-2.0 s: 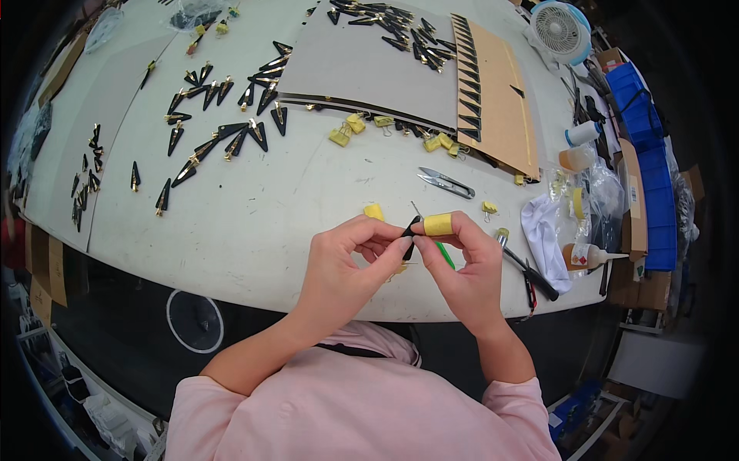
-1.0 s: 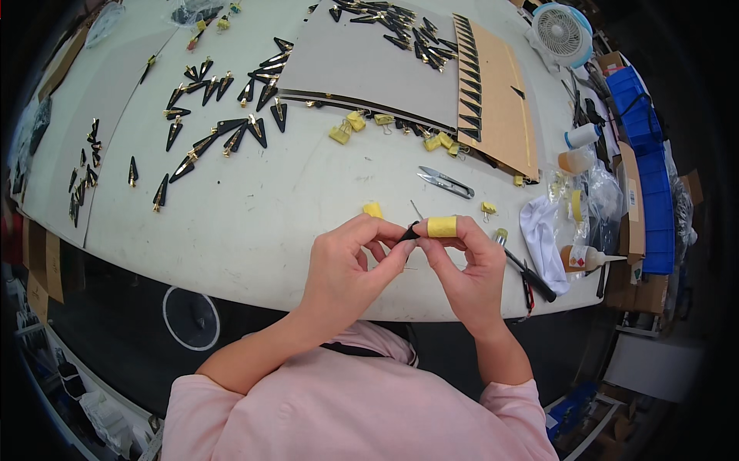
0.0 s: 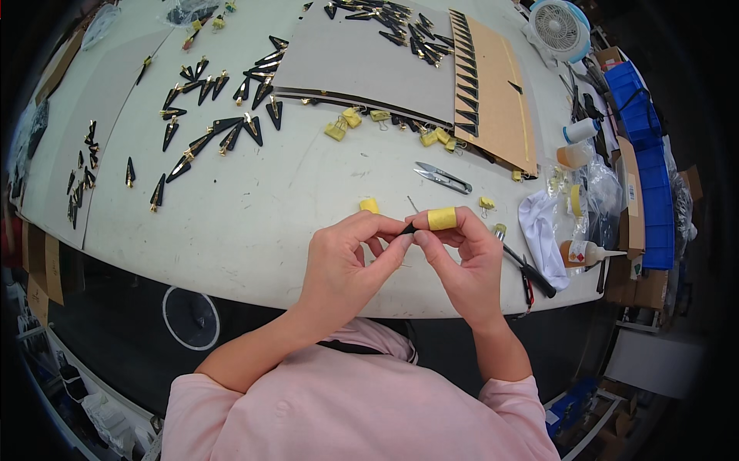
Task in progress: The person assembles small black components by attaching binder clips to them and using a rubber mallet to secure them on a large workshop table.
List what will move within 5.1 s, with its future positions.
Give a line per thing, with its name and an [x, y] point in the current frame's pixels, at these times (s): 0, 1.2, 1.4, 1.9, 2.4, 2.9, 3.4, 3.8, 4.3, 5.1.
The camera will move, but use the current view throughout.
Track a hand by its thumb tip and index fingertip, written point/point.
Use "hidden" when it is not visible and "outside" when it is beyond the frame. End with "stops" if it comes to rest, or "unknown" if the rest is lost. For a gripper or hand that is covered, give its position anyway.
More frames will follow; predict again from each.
black triangular piece with yellow binder clip: [408, 230] [400, 229] [398, 231] [402, 229] [402, 236] [394, 237] [393, 233] [392, 234] [391, 237] [392, 242]
left hand: [404, 244]/[404, 233] [402, 233]/[399, 224] [397, 229]/[394, 227] [393, 219]/[401, 216] [401, 234]/[398, 228] [394, 231]/[391, 225] [393, 221]/[399, 205] [390, 222]/[392, 211] [388, 222]/[389, 212] [385, 206]/[389, 221]
right hand: [421, 237]/[421, 223] [400, 259]/[415, 223] [399, 260]/[413, 224] [405, 256]/[419, 220] [403, 259]/[415, 226] [397, 262]/[411, 228] [397, 263]/[411, 229] [396, 260]/[410, 227] [394, 259]/[408, 229] [400, 270]/[411, 238]

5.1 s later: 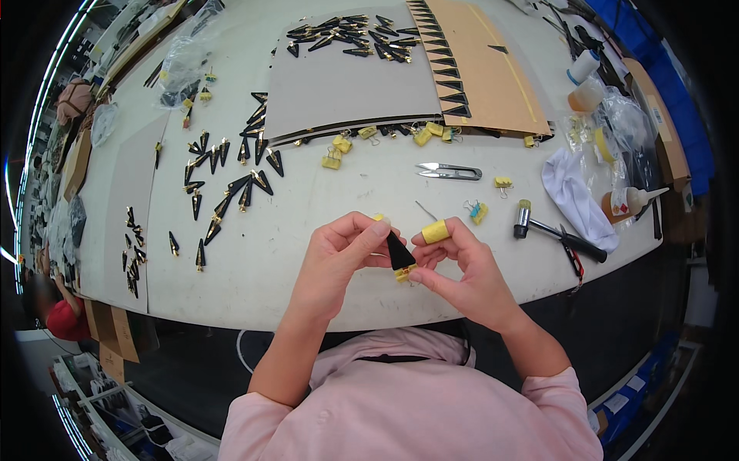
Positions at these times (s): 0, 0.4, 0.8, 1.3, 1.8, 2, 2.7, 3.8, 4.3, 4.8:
black triangular piece with yellow binder clip: [398, 254] [399, 264] [396, 257] [412, 265] [416, 263] [415, 267] [419, 258] [413, 258] [417, 254] [408, 244]
left hand: [380, 222]/[391, 234] [385, 236]/[389, 241] [384, 247]/[397, 241] [407, 272]/[412, 258] [414, 269]/[415, 263] [413, 270]/[413, 265] [413, 267]/[417, 254] [411, 259]/[409, 257] [418, 255]/[417, 252] [408, 244]/[408, 240]
right hand: [414, 278]/[419, 244] [413, 281]/[417, 254] [408, 275]/[414, 252] [430, 254]/[419, 246] [428, 238]/[428, 245] [418, 242]/[423, 249] [436, 238]/[424, 243] [419, 243]/[415, 242] [417, 229]/[420, 234] [417, 227]/[405, 225]

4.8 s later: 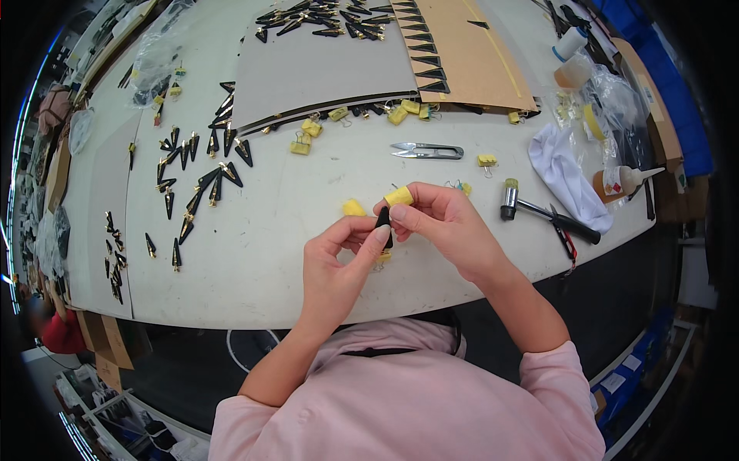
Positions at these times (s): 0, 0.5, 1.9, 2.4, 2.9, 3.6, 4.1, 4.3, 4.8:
black triangular piece with yellow binder clip: [385, 232] [388, 235] [389, 227] [391, 236] [383, 238] [372, 232] [371, 233] [371, 241] [379, 227]
left hand: [384, 232]/[385, 227] [387, 237]/[382, 233] [391, 243]/[386, 233] [393, 246]/[388, 237] [382, 236]/[382, 229] [364, 228]/[365, 225] [362, 217]/[365, 219] [361, 218]/[369, 219] [372, 234]/[377, 206]
right hand: [392, 213]/[380, 211] [411, 221]/[399, 213] [398, 222]/[387, 213] [395, 217]/[393, 221] [382, 211]/[378, 212] [382, 224]/[381, 220] [383, 233]/[385, 219] [380, 240]/[384, 226] [392, 223]/[393, 207]

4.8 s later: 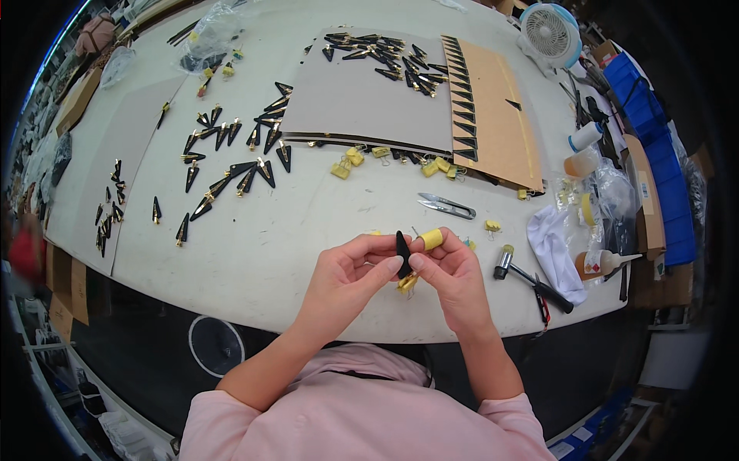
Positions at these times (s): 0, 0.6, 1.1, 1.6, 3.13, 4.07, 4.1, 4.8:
black triangular piece with yellow binder clip: [403, 259] [407, 256] [418, 254] [417, 253] [395, 268] [395, 276] [396, 275] [386, 243]
left hand: [399, 263]/[406, 241] [402, 268]/[406, 252] [403, 266]/[407, 257] [404, 267]/[407, 258] [393, 273]/[393, 263] [388, 272]/[392, 266] [388, 272]/[393, 267] [381, 242]/[381, 236]
right hand: [414, 258]/[417, 245] [418, 258]/[420, 247] [423, 255]/[421, 243] [423, 254]/[418, 243] [401, 249]/[401, 247] [407, 253]/[394, 253] [406, 254]/[395, 255] [401, 222]/[393, 228]

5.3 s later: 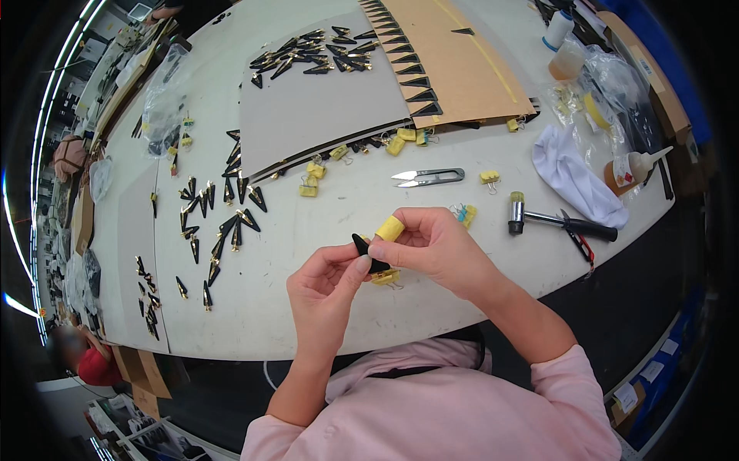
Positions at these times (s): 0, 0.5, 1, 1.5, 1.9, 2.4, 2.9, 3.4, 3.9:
black triangular piece with yellow binder clip: [371, 258] [378, 255] [372, 247] [368, 229] [347, 197] [351, 210] [351, 221] [358, 229] [351, 225]
left hand: [367, 260]/[363, 247] [371, 260]/[364, 237] [370, 252]/[366, 227] [361, 231]/[360, 205] [343, 201]/[342, 182] [339, 206]/[343, 198] [349, 208]/[351, 209] [344, 206]/[348, 209] [340, 198]/[342, 208]
right hand: [375, 242]/[373, 246] [373, 236]/[373, 243] [381, 237]/[376, 242] [364, 214]/[366, 219] [362, 206]/[366, 201] [370, 222]/[380, 206] [359, 222]/[368, 220] [357, 211]/[362, 217] [358, 216]/[361, 220]

